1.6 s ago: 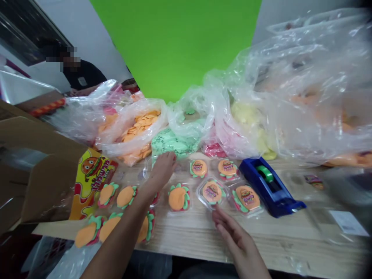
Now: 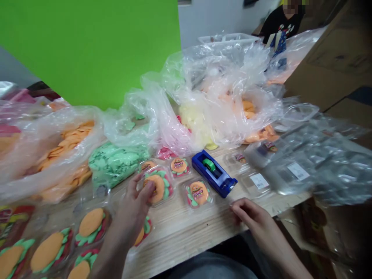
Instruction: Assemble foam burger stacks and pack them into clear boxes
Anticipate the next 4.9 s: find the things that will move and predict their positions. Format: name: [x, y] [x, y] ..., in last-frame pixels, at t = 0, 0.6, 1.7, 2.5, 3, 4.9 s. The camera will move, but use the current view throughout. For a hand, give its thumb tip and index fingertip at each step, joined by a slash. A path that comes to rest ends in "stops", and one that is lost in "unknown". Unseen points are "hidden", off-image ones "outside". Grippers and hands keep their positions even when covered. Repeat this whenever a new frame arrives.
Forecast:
clear box with foam burger: [156, 186] [181, 195] [177, 199] [161, 193] stops
clear box with foam burger: [142, 232] [142, 232] [142, 232] [142, 232] [134, 231] outside
left hand: [155, 177]/[151, 171] [169, 189]/[164, 182] [165, 191]/[169, 186] [121, 190]/[121, 187] [142, 232]/[133, 217] [129, 276]/[137, 272]
right hand: [232, 203]/[234, 214] [200, 216]/[210, 237] [191, 215]/[193, 227] [163, 235]/[165, 225] [151, 234]/[155, 219] [186, 273]/[182, 258]

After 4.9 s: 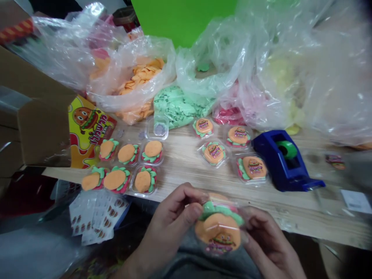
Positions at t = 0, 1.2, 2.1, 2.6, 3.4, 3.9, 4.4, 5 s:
clear box with foam burger: [219, 227] [214, 268] [215, 252] [209, 249] [225, 248] [226, 233] [237, 210] [222, 198]
left hand: [200, 204]/[205, 205] [222, 240]/[223, 244] [206, 228]/[208, 225] [198, 215]/[199, 229] [210, 200]/[217, 199] [205, 192]/[213, 197] [236, 213]/[221, 176] [223, 189]/[213, 170]
right hand: [242, 232]/[239, 218] [228, 264]/[230, 262] [234, 253]/[230, 250] [229, 259]/[229, 257] [248, 242]/[244, 231] [255, 227]/[250, 221] [336, 190]/[327, 182] [347, 196]/[315, 198]

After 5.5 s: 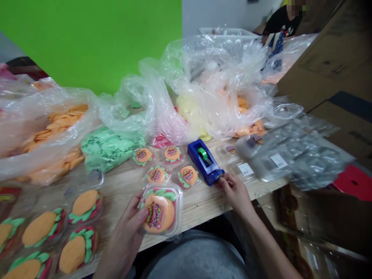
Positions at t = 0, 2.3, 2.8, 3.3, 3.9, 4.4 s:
clear box with foam burger: [160, 210] [173, 213] [130, 199] [125, 181] stops
clear box with foam burger: [77, 252] [77, 252] [77, 252] [77, 252] [103, 265] [157, 239]
right hand: [219, 178]/[218, 180] [182, 217]/[195, 227] [169, 209]/[176, 224] [113, 227]/[115, 229] [113, 231]/[114, 241] [170, 219]/[172, 229]

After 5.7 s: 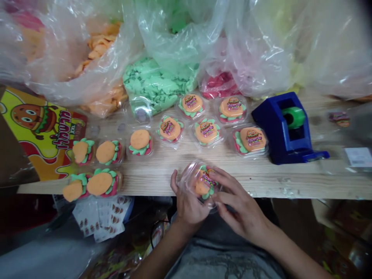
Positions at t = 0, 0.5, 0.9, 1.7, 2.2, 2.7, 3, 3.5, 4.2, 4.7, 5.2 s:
clear box with foam burger: [202, 184] [200, 187] [199, 188] [197, 185] [193, 185] [198, 189] [202, 193] [214, 187] [229, 225] [227, 224] [229, 216]
left hand: [214, 190]/[199, 170] [205, 202]/[191, 179] [199, 199]/[191, 183] [189, 203]/[183, 176] [193, 204]/[178, 173] [184, 205]/[172, 167] [179, 195]/[177, 168] [179, 193]/[178, 175] [197, 214]/[209, 208] [197, 207]/[209, 205] [185, 207]/[196, 210]
right hand: [221, 202]/[211, 203] [220, 205]/[209, 206] [220, 207]/[210, 210] [213, 199]/[207, 175] [215, 204]/[215, 166] [217, 218]/[216, 172] [217, 229]/[213, 173] [233, 201]/[228, 164] [250, 222]/[229, 208] [243, 218]/[226, 204] [245, 199]/[228, 192]

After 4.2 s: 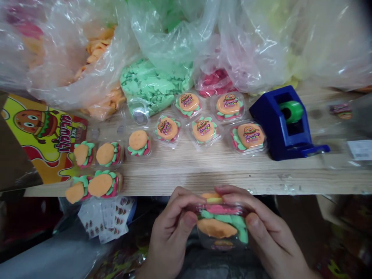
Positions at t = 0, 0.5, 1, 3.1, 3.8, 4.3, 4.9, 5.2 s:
clear box with foam burger: [221, 222] [220, 222] [220, 215] [212, 209] [213, 193] [221, 193] [223, 192] [217, 190]
left hand: [193, 212]/[205, 206] [195, 205]/[206, 203] [183, 205]/[194, 208] [207, 228]/[211, 196] [203, 208]/[192, 181] [215, 224]/[201, 196] [215, 208]/[204, 206] [216, 200]/[190, 189]
right hand: [247, 218]/[225, 205] [241, 215]/[223, 201] [243, 196]/[226, 189] [230, 203]/[222, 183] [228, 200]/[227, 172] [237, 194]/[231, 169] [249, 190]/[238, 164] [245, 192]/[238, 163]

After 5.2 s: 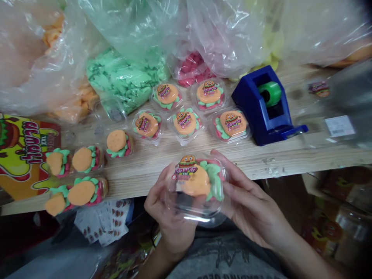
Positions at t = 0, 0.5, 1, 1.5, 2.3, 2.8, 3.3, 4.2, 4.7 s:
clear box with foam burger: [198, 184] [200, 176] [202, 177] [206, 182] [203, 184] [202, 189] [201, 183] [207, 209] [204, 218]
left hand: [200, 194]/[169, 187] [197, 197]/[180, 178] [187, 189]/[161, 177] [180, 199]/[186, 200] [185, 206]/[182, 203] [187, 218]/[176, 213] [181, 200]/[187, 200] [188, 197]/[197, 198] [190, 200]/[197, 211]
right hand: [224, 184]/[217, 154] [224, 178]/[221, 150] [229, 174]/[220, 151] [251, 165]/[216, 156] [234, 172]/[217, 155] [230, 187]/[218, 156] [234, 178]/[219, 153] [225, 204]/[217, 194] [221, 225]/[213, 219]

